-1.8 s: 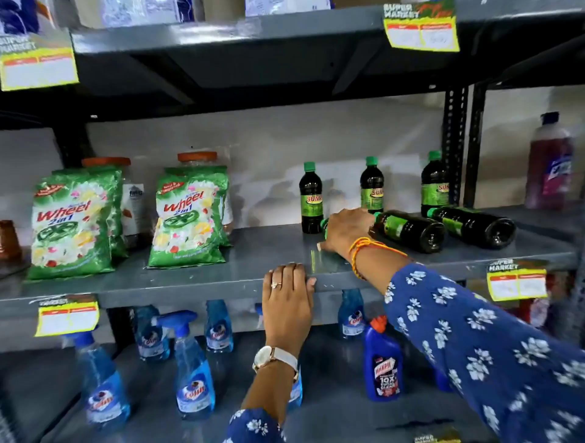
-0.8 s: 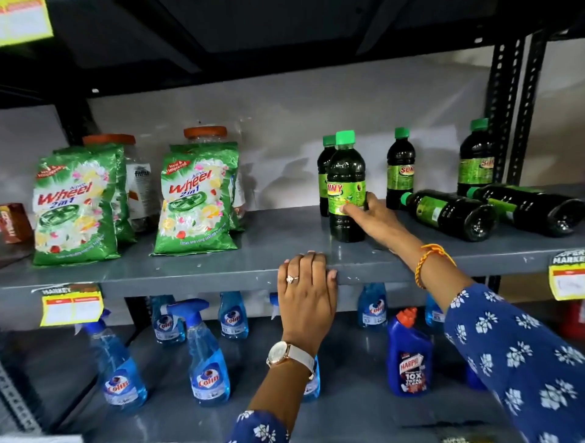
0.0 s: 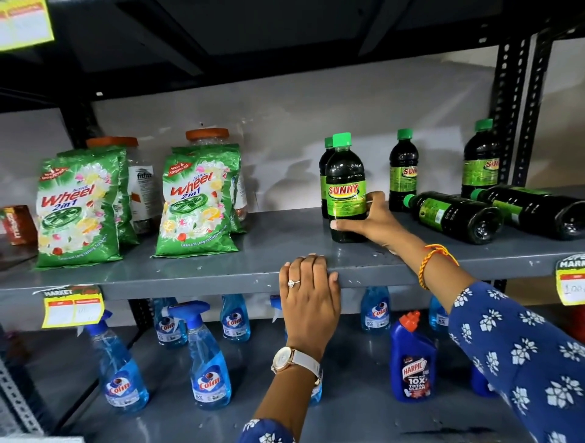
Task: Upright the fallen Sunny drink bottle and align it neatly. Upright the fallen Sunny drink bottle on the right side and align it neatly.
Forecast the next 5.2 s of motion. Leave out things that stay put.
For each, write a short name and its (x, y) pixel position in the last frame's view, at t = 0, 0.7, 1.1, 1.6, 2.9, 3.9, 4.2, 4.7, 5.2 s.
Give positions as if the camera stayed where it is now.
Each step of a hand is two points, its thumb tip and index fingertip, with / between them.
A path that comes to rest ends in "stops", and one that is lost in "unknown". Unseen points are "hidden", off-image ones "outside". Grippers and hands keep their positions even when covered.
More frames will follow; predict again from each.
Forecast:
dark Sunny bottle with green cap: (346, 191) (345, 192) (353, 199) stops
dark Sunny bottle with green cap: (453, 216) (453, 216) (453, 216) (453, 216) (448, 182) (444, 186) (441, 187) (442, 187) (455, 190)
left hand: (329, 270)/(320, 264) (330, 272)/(323, 266) (330, 274)/(322, 265) (330, 275)/(320, 262) (451, 256)/(435, 258) (464, 254)/(437, 256) (464, 254)/(437, 255) (457, 256)/(436, 255) (455, 257)/(435, 258)
right hand: (334, 223)/(360, 198) (337, 229)/(349, 206) (341, 242)/(354, 218) (343, 246)/(354, 221) (447, 197)/(461, 201) (434, 219)/(460, 201) (436, 217)/(445, 204) (439, 217)/(447, 201) (454, 223)/(454, 207)

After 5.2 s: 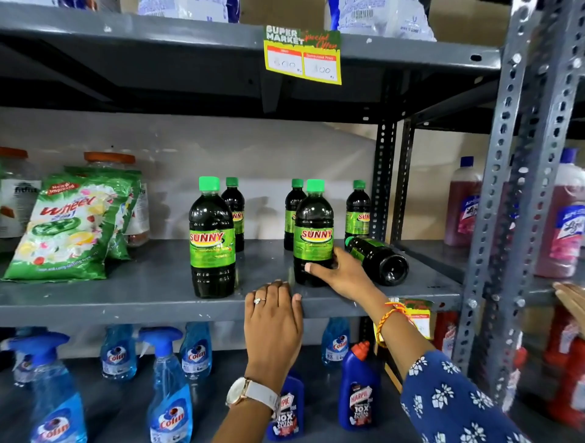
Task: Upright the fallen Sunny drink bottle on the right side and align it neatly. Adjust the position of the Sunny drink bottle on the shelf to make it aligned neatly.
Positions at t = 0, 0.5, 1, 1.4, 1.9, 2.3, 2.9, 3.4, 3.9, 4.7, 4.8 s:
dark Sunny bottle with green cap: (376, 259) (376, 259) (376, 259) (371, 252) (394, 229) (390, 231) (386, 231) (380, 230) (382, 230) (395, 236) (397, 236)
left hand: (294, 296)/(286, 295) (294, 298)/(285, 293) (292, 299)/(285, 295) (385, 290)/(381, 297) (390, 285)/(385, 307) (388, 289)/(385, 300) (391, 287)/(388, 305) (389, 288)/(388, 304) (388, 292)/(387, 302) (388, 291)/(386, 311) (388, 290)/(385, 310)
right hand: (304, 265)/(314, 251) (310, 271)/(317, 255) (341, 241)/(351, 244) (360, 265)/(383, 246) (391, 244)/(396, 243) (382, 256)/(384, 244) (379, 254)/(393, 242) (379, 261)/(383, 244) (377, 261)/(380, 243) (393, 274)/(390, 257) (395, 275)/(392, 257)

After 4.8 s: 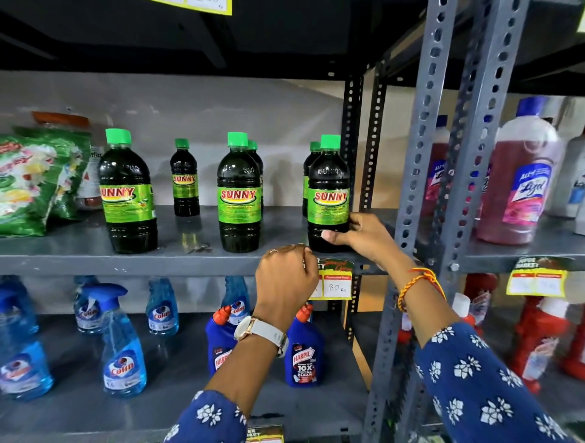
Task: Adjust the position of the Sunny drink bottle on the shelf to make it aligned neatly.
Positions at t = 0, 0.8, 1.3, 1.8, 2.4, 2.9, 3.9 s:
left hand: (305, 250)/(302, 269) (139, 180)/(156, 171) (143, 243)/(114, 234) (146, 242)/(117, 233) (154, 252)/(103, 217) (259, 241)/(218, 224) (259, 241)/(222, 223)
right hand: (318, 235)/(326, 219) (278, 203)/(311, 163) (222, 242)/(249, 220) (221, 243)/(252, 217) (261, 233)/(305, 198) (311, 246)/(332, 218) (310, 246)/(334, 217)

